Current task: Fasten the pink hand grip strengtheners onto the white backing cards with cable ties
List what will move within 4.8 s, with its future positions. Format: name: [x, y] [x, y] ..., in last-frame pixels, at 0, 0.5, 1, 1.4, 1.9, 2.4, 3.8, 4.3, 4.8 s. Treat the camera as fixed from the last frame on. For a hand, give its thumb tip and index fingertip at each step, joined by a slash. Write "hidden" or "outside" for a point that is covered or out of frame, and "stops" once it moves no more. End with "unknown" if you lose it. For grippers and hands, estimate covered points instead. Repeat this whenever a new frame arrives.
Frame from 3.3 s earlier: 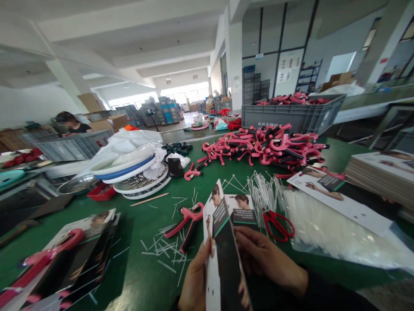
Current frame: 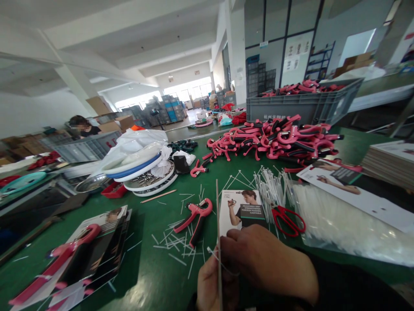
white printed backing card: hidden [239, 255] [246, 253] [241, 248] [233, 233] [239, 234] [239, 238] [244, 242] [240, 235]
white cable tie: hidden hidden hidden hidden hidden hidden [261, 229] [280, 244] [274, 240]
right hand: [229, 258]/[229, 257] [235, 252]/[234, 260] [267, 215]/[259, 210] [247, 247]/[242, 249] [256, 236]/[252, 222] [265, 184]/[268, 182] [255, 238]/[257, 243] [262, 253]/[264, 253] [258, 249]/[261, 254]

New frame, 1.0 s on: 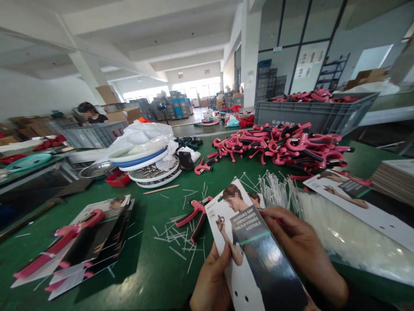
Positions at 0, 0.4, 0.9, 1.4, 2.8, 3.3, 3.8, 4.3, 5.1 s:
white printed backing card: [252, 253] [246, 248] [239, 232] [242, 234] [243, 238] [248, 243] [245, 236] [246, 236] [248, 229]
white cable tie: hidden hidden hidden hidden [269, 231] [287, 248] [280, 243] [274, 243] [258, 242]
left hand: [231, 243]/[228, 225] [231, 243]/[225, 223] [225, 220]/[226, 215] [229, 221]/[220, 203] [234, 260]/[226, 255] [245, 266]/[236, 261] [244, 254]/[243, 251] [258, 255]/[252, 248] [250, 248]/[251, 253]
right hand: [278, 218]/[269, 212] [252, 248]/[247, 249] [264, 238]/[259, 224] [271, 189]/[274, 187] [262, 240]/[262, 245] [267, 256]/[268, 256] [263, 251]/[265, 257] [271, 239]/[275, 249] [275, 237]/[272, 236]

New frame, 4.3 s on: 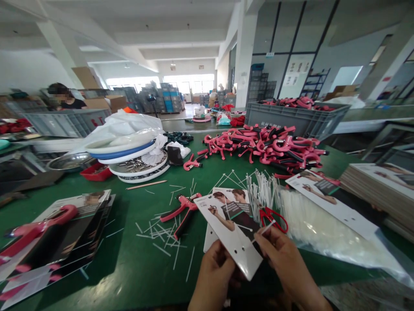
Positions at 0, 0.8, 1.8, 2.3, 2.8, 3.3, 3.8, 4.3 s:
white printed backing card: [232, 231] [234, 224] [250, 215] [251, 216] [229, 223] [231, 217] [232, 219] [225, 232]
pink and black hand grip strengthener: [186, 209] [186, 209] [186, 209] [186, 209] [186, 209] [186, 209] [186, 209] [174, 215]
white cable tie: [257, 237] [242, 236] [262, 229] [270, 236] [232, 238] [230, 234] [232, 235] hidden
left hand: [242, 248]/[237, 242] [236, 242]/[235, 246] [264, 231]/[264, 238] [273, 236]/[271, 244] [232, 233]/[231, 234] [214, 226]/[214, 226] [210, 235]/[207, 214] [214, 240]/[213, 218]
right hand: [255, 233]/[257, 242] [258, 230]/[256, 230] [280, 243]/[270, 233] [281, 239]/[271, 232] [258, 259]/[244, 240] [260, 244]/[253, 230] [237, 170]/[239, 170] [185, 219]/[178, 217]

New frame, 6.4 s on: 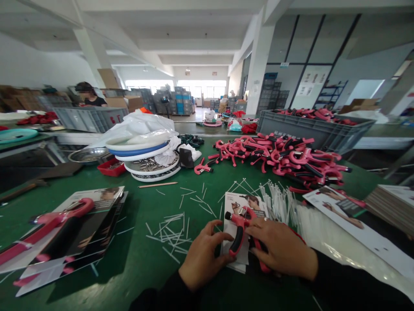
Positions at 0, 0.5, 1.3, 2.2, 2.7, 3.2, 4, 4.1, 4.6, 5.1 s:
pink and black hand grip strengthener: [245, 227] [246, 232] [253, 231] stops
white cable tie: [245, 249] [245, 249] [245, 249] [245, 249] [259, 260] [256, 257] hidden hidden hidden hidden
left hand: [234, 260]/[234, 242] [241, 262]/[234, 231] [258, 259]/[256, 255] [246, 260]/[255, 261] [236, 248]/[242, 241] [235, 236]/[236, 246] [251, 216]/[251, 217] [251, 219]/[253, 219] [248, 224]/[253, 225] [248, 224]/[255, 225]
right hand: [255, 246]/[246, 236] [253, 226]/[249, 228] [256, 220]/[255, 225] [269, 247]/[258, 210] [268, 264]/[259, 245] [268, 266]/[260, 249] [256, 234]/[251, 238] [257, 229]/[253, 235] stops

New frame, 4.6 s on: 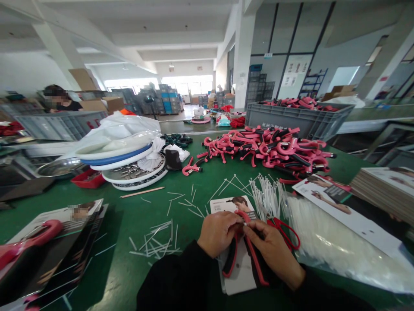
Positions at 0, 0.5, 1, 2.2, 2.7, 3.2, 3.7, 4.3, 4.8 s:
pink and black hand grip strengthener: [241, 235] [241, 234] [241, 235] [242, 244] [242, 251] [245, 249] [244, 238] stops
white cable tie: hidden hidden hidden hidden hidden hidden hidden [234, 259] [243, 264]
left hand: [238, 225]/[244, 225] [238, 225]/[246, 224] [238, 224]/[244, 225] [240, 243]/[240, 235] [245, 244]/[240, 238] [246, 248]/[245, 237] [243, 229]/[242, 219] [227, 260]/[231, 258] [235, 260]/[236, 249]
right hand: [245, 227]/[244, 234] [245, 227]/[243, 234] [240, 228]/[242, 236] [246, 235]/[242, 240] [251, 263]/[249, 271] [254, 264]/[258, 278] [264, 263]/[254, 260] [259, 266]/[249, 267] [262, 288]/[253, 285]

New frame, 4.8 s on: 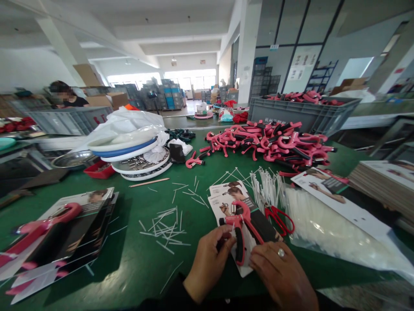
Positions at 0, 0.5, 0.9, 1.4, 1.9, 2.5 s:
white cable tie: [241, 242] [244, 238] [245, 239] [246, 240] [251, 240] hidden
left hand: [233, 239]/[235, 231] [241, 240]/[247, 240] [242, 241]/[246, 245] [247, 243]/[250, 244] [251, 245]/[256, 247] [249, 249]/[253, 247]
right hand: [256, 260]/[248, 259] [251, 240]/[247, 238] [253, 240]/[248, 239] [248, 243]/[245, 242] [259, 238]/[256, 247] [272, 241]/[268, 242]

